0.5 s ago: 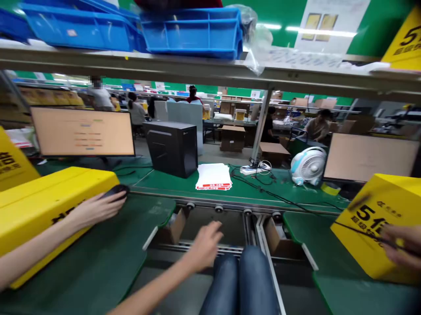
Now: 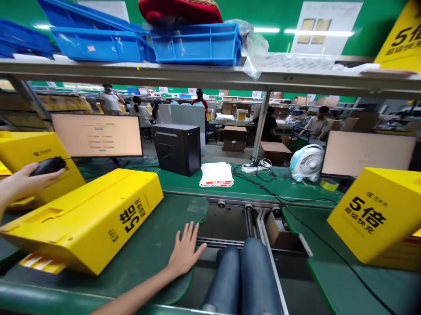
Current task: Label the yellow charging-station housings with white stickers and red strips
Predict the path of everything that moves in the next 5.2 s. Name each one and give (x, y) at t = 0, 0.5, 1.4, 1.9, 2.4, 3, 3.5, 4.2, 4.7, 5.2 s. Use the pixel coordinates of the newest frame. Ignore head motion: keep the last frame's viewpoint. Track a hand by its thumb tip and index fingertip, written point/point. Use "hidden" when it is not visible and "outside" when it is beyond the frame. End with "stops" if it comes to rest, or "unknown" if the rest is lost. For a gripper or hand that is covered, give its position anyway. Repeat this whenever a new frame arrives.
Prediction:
yellow charging-station housing: (92, 219) (92, 219) (189, 244) (202, 235) (212, 233) (220, 234) (219, 236) (220, 227) stops
black power cord: hidden (294, 212) (208, 185) (216, 202) (219, 198) (224, 201) stops
small white sticker: hidden hidden outside outside outside outside outside outside (197, 308) (244, 224)
green conveyor pallet: (132, 254) (226, 280) stops
left hand: (205, 243)/(200, 225) (291, 238)/(309, 255) (179, 223)/(184, 205) (185, 231)/(181, 207) (194, 228)/(189, 207) (199, 226)/(196, 203) (190, 232)/(188, 210) (179, 314)/(186, 314) (190, 310)/(192, 310) (181, 222)/(176, 207)

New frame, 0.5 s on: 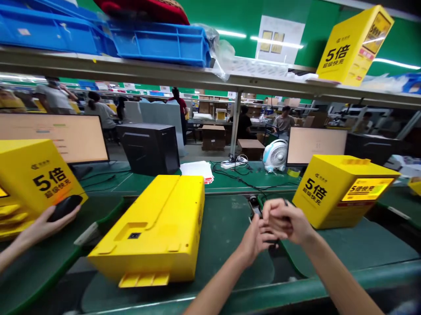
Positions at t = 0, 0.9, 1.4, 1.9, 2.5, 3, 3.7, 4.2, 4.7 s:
yellow charging-station housing: (158, 227) (177, 236) (188, 231) (196, 229) (202, 226) (200, 228) (199, 222) stops
black power cord: (260, 197) (185, 184) (194, 199) (197, 196) (202, 197) stops
small white sticker: hidden outside outside outside outside outside outside (179, 295) (220, 214)
left hand: (260, 219)/(276, 231) (156, 224)/(161, 207) (164, 232)/(158, 212) (173, 228)/(168, 210) (178, 225)/(174, 204) (170, 232)/(166, 212) (162, 311)/(170, 311) (172, 299)/(174, 299) (158, 223)/(152, 210)
right hand: (272, 215)/(269, 223) (157, 228)/(159, 217) (169, 233)/(169, 232) (179, 236)/(178, 233) (212, 296)/(212, 309) unknown

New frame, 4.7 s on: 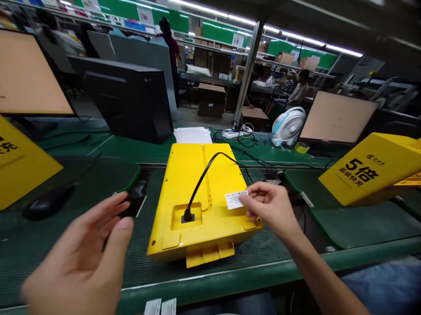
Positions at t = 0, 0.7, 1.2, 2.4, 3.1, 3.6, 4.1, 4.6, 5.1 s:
yellow charging-station housing: (201, 201) (201, 193) (201, 192) (201, 192) (201, 192) (198, 194) (199, 195) stops
small white sticker: (236, 199) (226, 203) (227, 203) stops
left hand: (142, 211)/(131, 190) (177, 214)/(180, 202) (178, 214)/(180, 202) (178, 214)/(181, 202) (176, 215)/(180, 202) (176, 212)/(179, 202) stops
right hand: (236, 201)/(245, 202) (226, 207)/(237, 205) (227, 206)/(238, 206) (231, 211)/(239, 206) (230, 210)/(238, 205) (228, 207)/(237, 205) (231, 208)/(235, 205) (234, 208)/(241, 203) (243, 205)/(244, 204)

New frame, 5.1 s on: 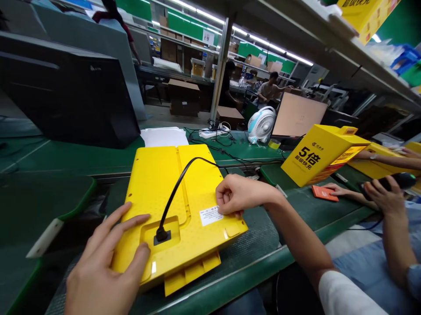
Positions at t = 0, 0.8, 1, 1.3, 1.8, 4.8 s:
yellow charging-station housing: (176, 213) (178, 206) stops
small white sticker: (211, 215) (211, 216) (211, 216) (211, 215) (210, 241) (216, 214)
left hand: (144, 237)/(146, 221) (147, 242)/(146, 224) (144, 244)/(143, 224) (150, 239)/(149, 222) (202, 250)/(202, 241) (150, 233)/(133, 217)
right hand: (226, 214)/(227, 213) (226, 213)/(227, 213) (225, 213)/(226, 213) (222, 220)/(223, 217) (221, 244)/(227, 234) (216, 221)/(219, 214)

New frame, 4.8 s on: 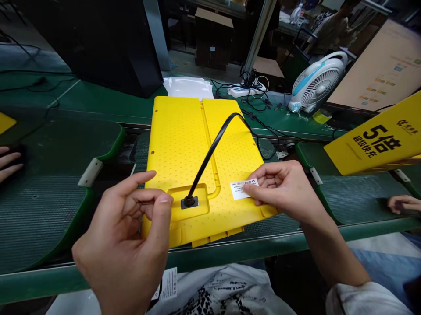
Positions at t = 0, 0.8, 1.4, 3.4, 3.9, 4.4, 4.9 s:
yellow charging-station housing: (203, 168) (203, 168) (203, 168) (251, 180) (278, 193) hidden hidden
white backing sheet: (189, 88) (189, 88) (189, 88) (189, 88) (204, 96) (258, 124) hidden
red label strip: hidden hidden hidden (182, 99) (216, 106) hidden hidden
right hand: (243, 197)/(248, 189) (245, 194)/(255, 190) (260, 192)/(257, 186) (282, 166)/(273, 173) unknown

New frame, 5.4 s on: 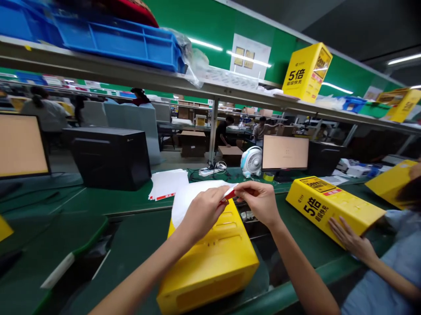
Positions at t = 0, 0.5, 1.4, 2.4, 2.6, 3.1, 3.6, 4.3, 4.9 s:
white backing sheet: (194, 199) (180, 202) (197, 179) (175, 193) (177, 192) hidden hidden hidden hidden
red label strip: (230, 195) (227, 193) (226, 178) (211, 187) (200, 194) hidden (70, 284) (194, 210) (206, 198)
left hand: (225, 203)/(232, 191) (215, 200)/(222, 189) (209, 195)/(214, 182) (201, 200)/(208, 190) (209, 201)/(209, 183) unknown
right hand: (236, 191)/(234, 190) (229, 192)/(230, 191) (223, 183)/(221, 179) (216, 192)/(218, 193) (217, 192)/(217, 193) unknown

